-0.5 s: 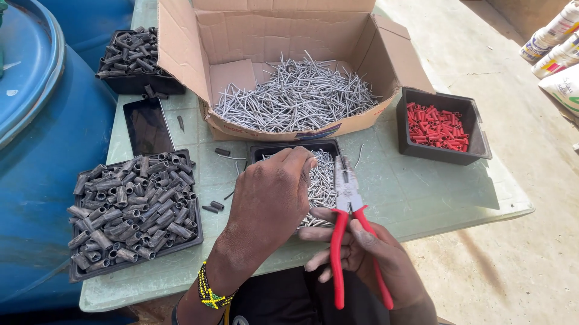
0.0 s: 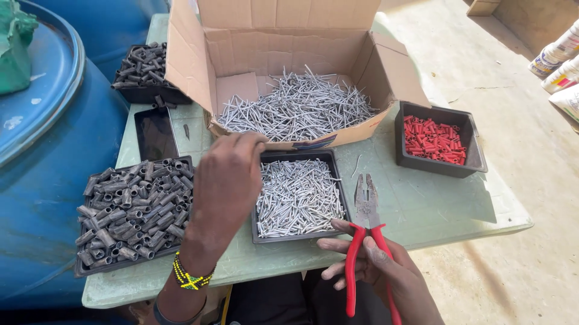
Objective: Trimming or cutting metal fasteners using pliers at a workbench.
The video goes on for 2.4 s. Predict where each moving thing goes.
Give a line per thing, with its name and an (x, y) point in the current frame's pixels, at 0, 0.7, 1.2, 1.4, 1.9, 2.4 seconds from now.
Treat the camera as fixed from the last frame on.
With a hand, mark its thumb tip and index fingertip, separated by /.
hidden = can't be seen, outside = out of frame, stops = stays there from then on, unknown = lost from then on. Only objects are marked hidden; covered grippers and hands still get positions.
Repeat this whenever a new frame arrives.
red-handled pliers: (368, 230) (373, 254) (363, 259) (360, 260) (363, 247) (341, 223)
thin silver metal wire piece: hidden hidden hidden hidden (329, 141) (309, 174)
left hand: (265, 149)/(267, 140) (274, 103)/(288, 105) (302, 106)/(297, 103) (289, 101)/(295, 102) (304, 141)/(303, 140) (288, 167)/(283, 177)
right hand: (366, 242)/(334, 223) (373, 268)/(339, 247) (363, 271)/(331, 254) (361, 273)/(327, 255) (362, 264)/(340, 231) (335, 234)/(318, 210)

